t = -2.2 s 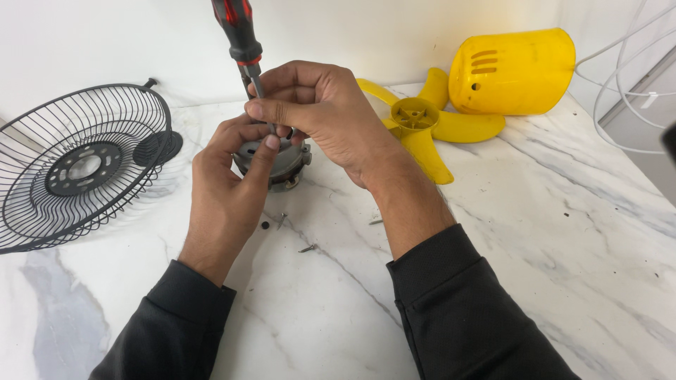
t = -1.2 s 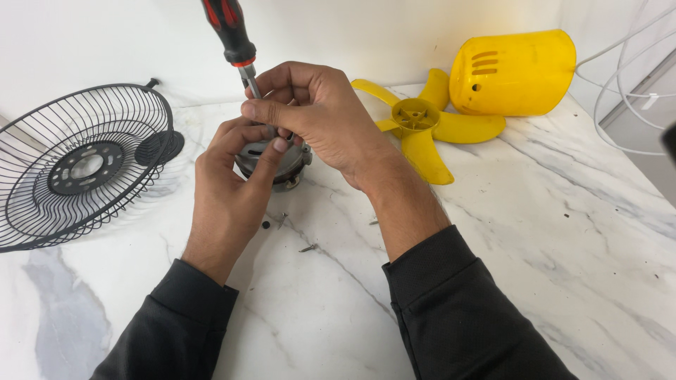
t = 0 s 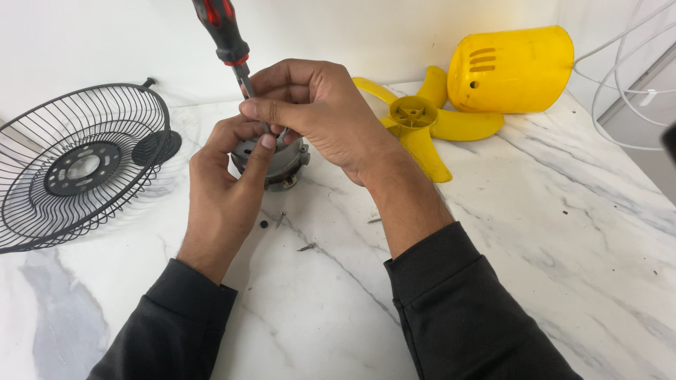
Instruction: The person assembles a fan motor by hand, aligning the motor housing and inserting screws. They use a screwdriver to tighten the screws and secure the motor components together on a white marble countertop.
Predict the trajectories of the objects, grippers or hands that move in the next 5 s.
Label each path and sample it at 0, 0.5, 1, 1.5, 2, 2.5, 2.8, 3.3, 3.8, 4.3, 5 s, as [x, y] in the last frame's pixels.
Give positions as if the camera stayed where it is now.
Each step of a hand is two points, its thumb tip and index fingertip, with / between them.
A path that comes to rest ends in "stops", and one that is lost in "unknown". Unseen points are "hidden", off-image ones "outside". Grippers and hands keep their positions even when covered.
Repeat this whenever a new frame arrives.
red and black screwdriver: [236, 59] [210, 72] [222, 64] [235, 56] [242, 60] [243, 62] [248, 53] [232, 60] [234, 55] [237, 54] [243, 53]
left hand: [273, 136]/[274, 137] [270, 135]/[271, 137] [275, 132]/[276, 134] [279, 135]/[275, 134] [278, 141]/[272, 141] [289, 140]/[275, 143] [281, 138]/[276, 142] [283, 135]/[272, 142] [282, 136]/[271, 139] [278, 135]/[273, 134] [289, 144]/[275, 139]
right hand: [245, 110]/[244, 93] [243, 113]/[237, 91] [242, 112]/[241, 91] [243, 107]/[248, 92] [244, 112]/[256, 96] [246, 110]/[250, 93] [249, 103]/[250, 85] [248, 108]/[245, 83] [250, 105]/[246, 75] [250, 102]/[246, 83] [248, 99]/[251, 87]

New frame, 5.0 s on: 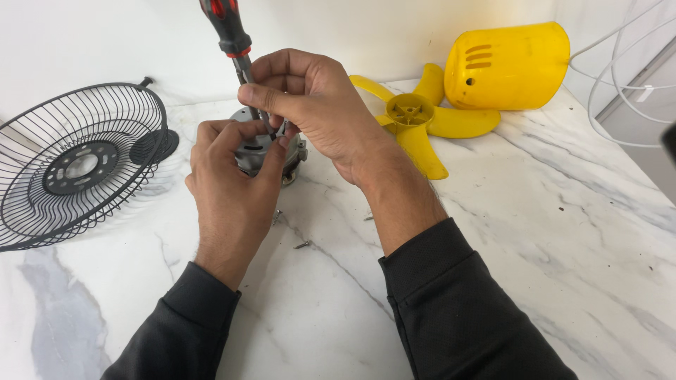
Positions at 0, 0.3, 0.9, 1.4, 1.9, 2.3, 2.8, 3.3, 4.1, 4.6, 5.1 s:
red and black screwdriver: [238, 51] [252, 27] [316, 57] [300, 81] [303, 85] [317, 81] [326, 85] [349, 81] [335, 78] [330, 82] [333, 83]
left hand: [285, 142]/[271, 137] [272, 143]/[265, 140] [261, 145]/[259, 139] [261, 144]/[243, 122] [243, 135]/[237, 118] [237, 134]/[233, 117] [248, 137]/[223, 122] [270, 145]/[236, 134] [240, 135]/[223, 115] [303, 216]/[287, 198] [274, 178]/[279, 171]
right hand: [243, 97]/[246, 85] [251, 78]/[260, 62] [305, 99]/[315, 86] [297, 125]/[305, 92] [306, 120]/[310, 93] [315, 117]/[319, 81] [325, 116]/[331, 81] [351, 81]/[351, 85] [333, 78]/[328, 84] [330, 86]/[326, 88] [331, 87]/[327, 89]

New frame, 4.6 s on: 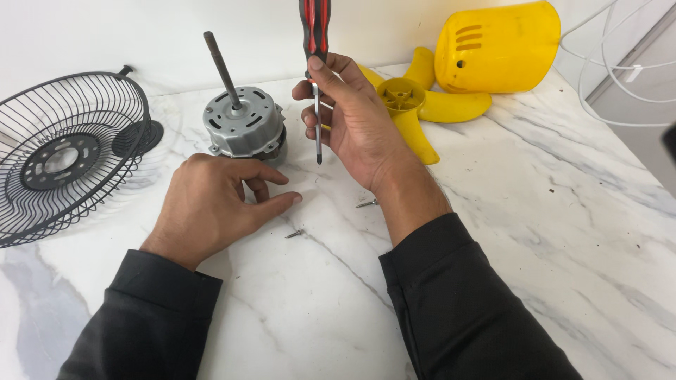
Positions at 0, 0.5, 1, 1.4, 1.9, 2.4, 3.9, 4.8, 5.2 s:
red and black screwdriver: [316, 59] [319, 60] [321, 60] [323, 59] [324, 58] [322, 60] [301, 92] [276, 84] [276, 84]
small silver screw: [270, 203] [270, 203] [270, 203] [270, 203] [270, 203] [310, 202] [243, 112] hidden hidden
small round black cap: [253, 209] [253, 209] [266, 204] [276, 201] [288, 196] stops
left hand: [292, 200]/[275, 183] [261, 161]/[266, 155] [285, 207]/[277, 190] [277, 204]/[277, 195] [290, 208]/[293, 184] [301, 208]/[298, 200] [247, 118]/[241, 120] [260, 134]/[240, 113] [256, 129]/[242, 120]
right hand: [315, 62]/[312, 67] [316, 63]/[313, 67] [318, 62]/[316, 69] [321, 60]/[318, 74] [323, 60]/[320, 74] [320, 59]/[319, 71] [256, 112]/[265, 95] [245, 116]/[253, 91] [243, 117]/[255, 91]

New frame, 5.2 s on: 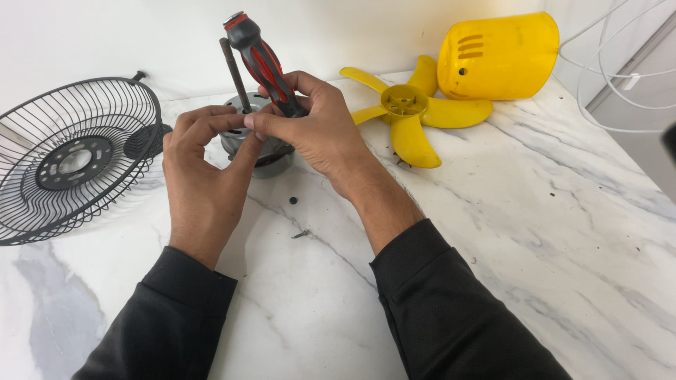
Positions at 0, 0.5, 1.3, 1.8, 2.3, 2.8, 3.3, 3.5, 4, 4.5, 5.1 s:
red and black screwdriver: [281, 93] [287, 60] outside [255, 14] [253, 4] [254, 9] [241, 20] [237, 26] [231, 25] [218, 28] [233, 27]
left hand: [262, 136]/[248, 127] [257, 130]/[248, 130] [259, 134]/[252, 125] [258, 132]/[251, 124] [255, 131]/[251, 125] [256, 132]/[250, 126] [261, 130]/[252, 126] [261, 123]/[252, 120] [264, 127]/[256, 124] [264, 121]/[251, 118] [274, 113]/[255, 115]
right hand: [249, 125]/[260, 99] [271, 57]/[282, 44] [238, 7]/outside [231, 34]/[247, 8] [227, 19]/outside [229, 27]/outside [216, 39]/[227, 5] [214, 54]/[229, 10] [207, 58]/[223, 14] [206, 58]/[219, 31] [216, 54]/[236, 29]

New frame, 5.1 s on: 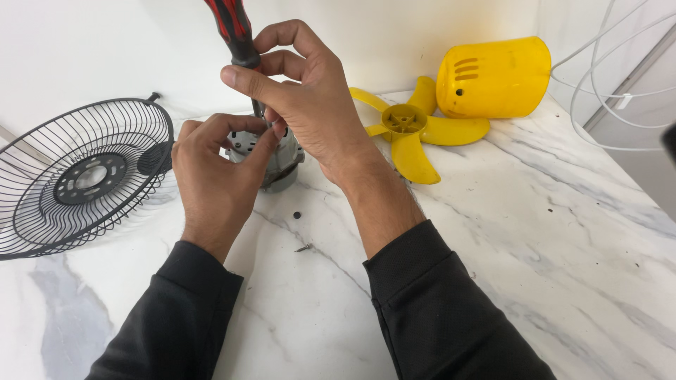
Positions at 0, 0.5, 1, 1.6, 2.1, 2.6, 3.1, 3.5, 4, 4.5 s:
red and black screwdriver: [245, 55] [233, 62] [233, 64] [243, 62] [233, 64] [247, 59] [241, 67] [243, 62] [258, 65] [265, 66]
left hand: [281, 132]/[264, 134] [271, 135]/[265, 126] [270, 137]/[265, 130] [271, 142]/[263, 131] [269, 140]/[265, 132] [237, 122]/[256, 122] [268, 146]/[260, 144] stops
right hand: [229, 80]/[247, 56] [237, 95]/[243, 56] [248, 102]/[245, 78] [246, 102]/[251, 77] [240, 105]/[244, 70] [242, 100]/[250, 72] [235, 107]/[245, 82] [238, 107]/[245, 80] [251, 108]/[238, 77] [247, 110]/[244, 84]

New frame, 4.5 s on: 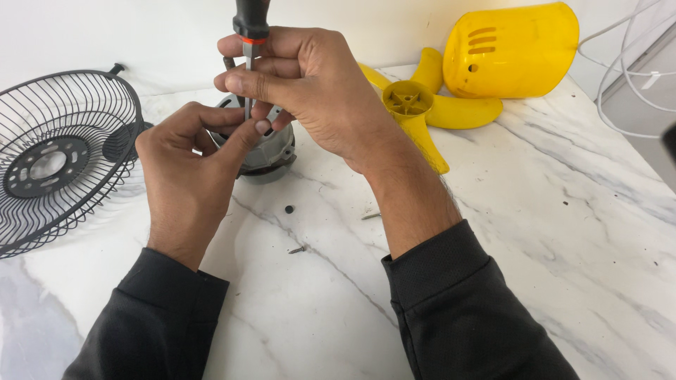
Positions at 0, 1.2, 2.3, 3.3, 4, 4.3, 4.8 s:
red and black screwdriver: [251, 32] [267, 30] [257, 28] [267, 29] [266, 28] [255, 30] [237, 29]
small silver screw: hidden [261, 127] [262, 124] [277, 120] [269, 123] hidden hidden
left hand: [257, 127]/[248, 127] [255, 134]/[253, 120] [264, 133]/[253, 121] [271, 137]/[251, 117] [264, 133]/[255, 113] [270, 125]/[258, 115] [270, 119]/[258, 128]
right hand: [231, 86]/[227, 53] [248, 70]/[243, 43] [240, 64]/[237, 53] [239, 55]/[239, 46] [244, 55]/[242, 49] [231, 68]/[238, 48] [223, 67]/[229, 49]

